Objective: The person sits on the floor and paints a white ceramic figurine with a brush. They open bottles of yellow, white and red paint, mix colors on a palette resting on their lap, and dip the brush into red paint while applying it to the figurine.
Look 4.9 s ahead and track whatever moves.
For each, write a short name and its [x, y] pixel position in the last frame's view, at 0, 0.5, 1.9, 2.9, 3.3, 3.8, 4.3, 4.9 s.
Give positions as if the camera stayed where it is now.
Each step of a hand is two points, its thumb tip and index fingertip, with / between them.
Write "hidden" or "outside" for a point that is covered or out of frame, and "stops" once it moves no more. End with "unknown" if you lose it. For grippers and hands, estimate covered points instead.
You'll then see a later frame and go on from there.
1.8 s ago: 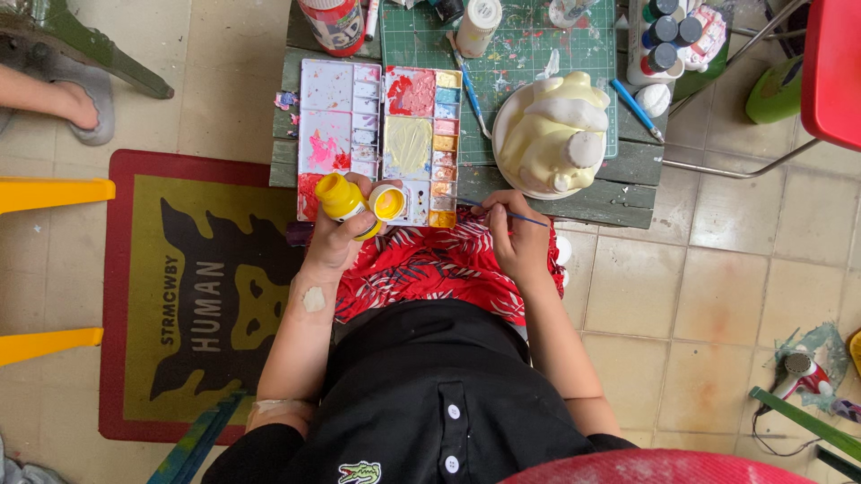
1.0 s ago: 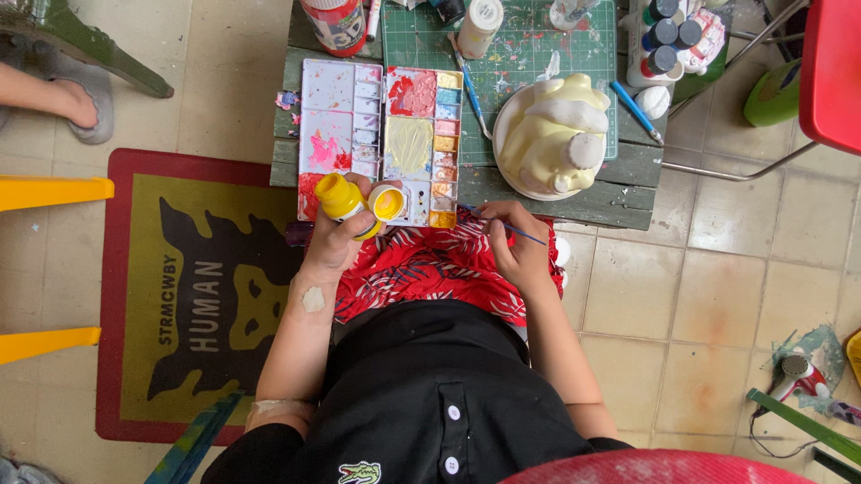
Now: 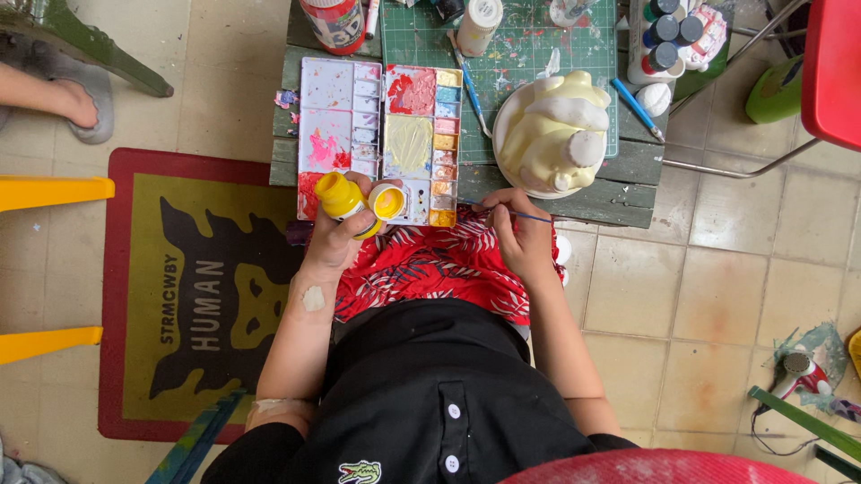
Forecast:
yellow paint bottle: [346, 202] [345, 201] [344, 201] [346, 201] [405, 209] [399, 213] [409, 216] [425, 208]
white cap with yellow paint inside: [387, 202] [389, 201] [388, 200] [388, 199] [445, 225] [443, 224] [436, 207] [450, 208]
thin dark blue paintbrush: [498, 210] [501, 205] [503, 205] [504, 220] [485, 205] [471, 198] [463, 186] [486, 187]
left hand: [370, 216]/[366, 189] [372, 215]/[368, 189] [370, 215]/[366, 187] [374, 215]/[367, 189] [423, 228]/[436, 200] [422, 231]/[424, 208] [433, 243]/[411, 193] [433, 231]/[443, 173]
right hand: [501, 203]/[491, 202] [501, 201]/[491, 200] [504, 201]/[497, 200] [505, 227]/[496, 216] [440, 244]/[483, 226] [440, 237]/[468, 223] [439, 227]/[460, 211] [452, 231]/[484, 219]

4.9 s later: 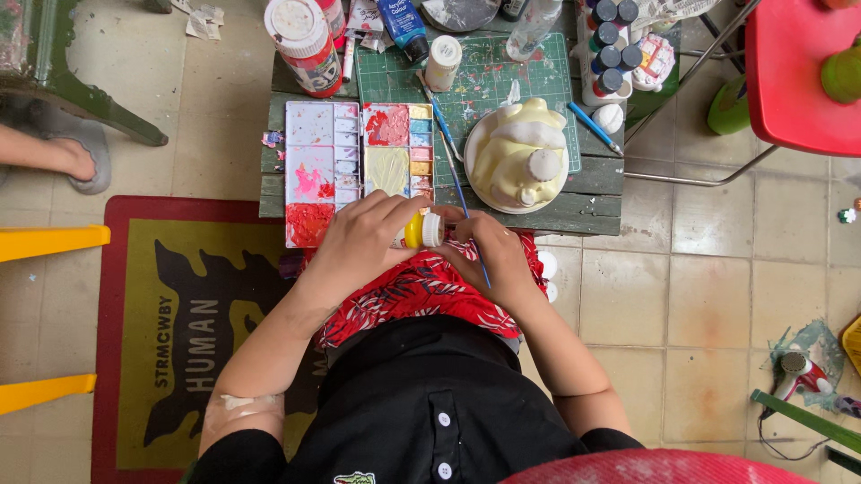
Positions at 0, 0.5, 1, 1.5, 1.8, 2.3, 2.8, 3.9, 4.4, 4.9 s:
yellow paint bottle: [409, 231] [377, 106] [392, 52] [384, 67] stops
white cap with yellow paint inside: [432, 230] [381, 93] [394, 41] [386, 55] stops
thin dark blue paintbrush: [464, 208] [473, 71] [455, 61] [506, 51] [566, 69] [426, 160] [423, 175] [700, 209] [649, 217] [664, 234]
white paint bottle: [441, 67] [441, 67] [446, 43] [453, 53] [486, 89] [382, 212] [379, 238] [347, 209] [347, 213] [445, 115]
plain white bottle cap: [445, 51] [445, 51] [450, 32] [471, 52] [516, 78] [398, 201] [404, 224] [636, 181] [594, 207] [595, 205]
left hand: [418, 253]/[423, 199] [408, 102]/[383, 60] [434, 26]/outside [413, 61]/[394, 15] [414, 106]/[365, 45] [392, 232]/[379, 194] [364, 218]/[406, 213] [364, 230]/[359, 191] [380, 215]/[368, 200] [442, 124]/[452, 101]
right hand: [436, 251]/[464, 239] [431, 93]/[453, 66] [427, 36]/[458, 0] [441, 67]/[478, 24] [480, 98]/[550, 81] [376, 203]/[406, 187] [379, 252]/[415, 219] [596, 190]/[671, 184] [566, 203]/[616, 190] [611, 208]/[634, 225]

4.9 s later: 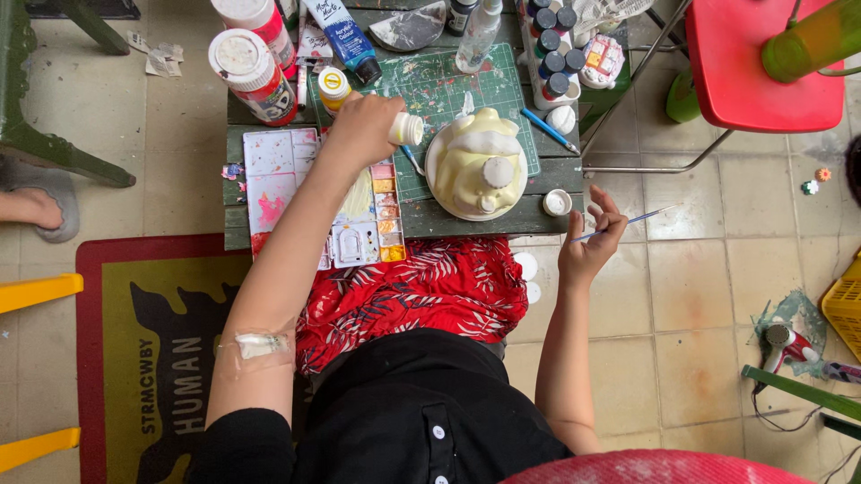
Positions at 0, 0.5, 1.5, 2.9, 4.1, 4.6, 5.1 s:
thin dark blue paintbrush: [628, 222] [626, 225] [404, 233] [543, 277] [522, 267] [518, 245] [540, 272]
white paint bottle: [402, 129] [414, 140] [379, 314] [348, 232] [348, 230] [348, 230] [324, 225]
paint-stained light blue brush: [409, 156] [421, 164] [373, 282] [372, 258] [377, 251] [407, 251] [433, 249]
left hand: [401, 138]/[408, 115] [407, 126]/[430, 115] [392, 299]/[400, 296] [364, 248]/[351, 207] [358, 249]/[350, 204] [357, 248]/[348, 205] [349, 235]/[324, 201]
right hand: [576, 202]/[599, 216] [581, 209]/[598, 225] [376, 253]/[372, 238] [444, 283]/[451, 283] [445, 266]/[438, 263] [457, 257]/[466, 252] [477, 264]/[488, 262]

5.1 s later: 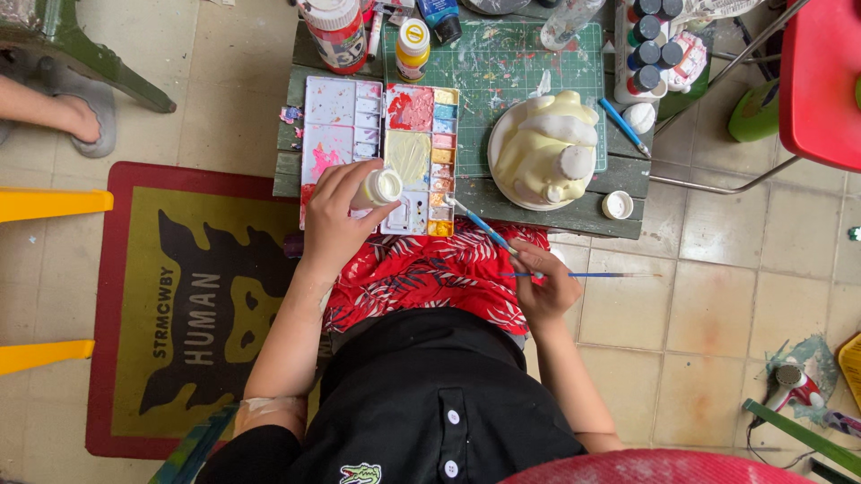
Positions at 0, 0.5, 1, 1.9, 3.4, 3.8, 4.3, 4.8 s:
thin dark blue paintbrush: [581, 274] [561, 262] [569, 264] [564, 255] [518, 164] [516, 165] [524, 164] [531, 164]
white paint bottle: [377, 190] [381, 192] [424, 160] [491, 83] stops
paint-stained light blue brush: [492, 235] [489, 230] [493, 226] [483, 220] [443, 166] stops
left hand: [396, 203]/[378, 164] [401, 206]/[382, 168] [441, 183]/[429, 137] [468, 217]/[485, 200] [440, 187]/[437, 170] stops
right hand: [516, 254]/[529, 255] [510, 244]/[521, 244] [515, 245]/[526, 245] [498, 235]/[510, 233] [457, 176]/[488, 179] [457, 177]/[483, 181] [458, 172]/[489, 175] [455, 167]/[491, 176]

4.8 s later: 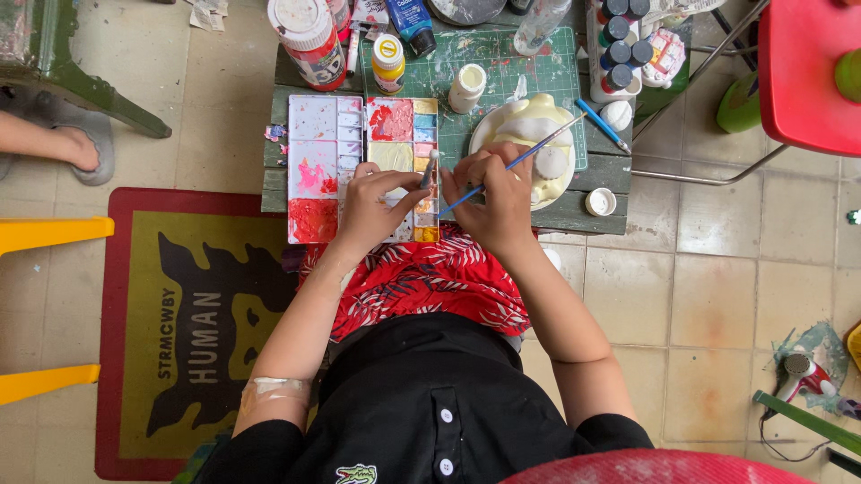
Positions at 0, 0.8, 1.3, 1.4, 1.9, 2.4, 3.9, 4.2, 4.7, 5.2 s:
thin dark blue paintbrush: [510, 165] [495, 163] [486, 155] [483, 154] [480, 156] [469, 157] [454, 246] stops
paint-stained light blue brush: [429, 171] [424, 166] [416, 159] [416, 159] [414, 160] [408, 157] [399, 179] [399, 179] [398, 178] [394, 185]
left hand: [427, 193]/[420, 180] [426, 191]/[417, 182] [423, 186]/[412, 180] [425, 186]/[412, 180] [420, 188]/[413, 184] [416, 189]/[411, 184] [416, 199]/[405, 195] [415, 198]/[403, 194] [415, 196]/[404, 192] [408, 197]/[397, 193]
right hand: [437, 172]/[472, 179] [433, 177]/[453, 169] [430, 178]/[444, 164] [431, 173]/[442, 164] [427, 175]/[443, 168] [418, 179]/[428, 164] [464, 257]/[463, 250] stops

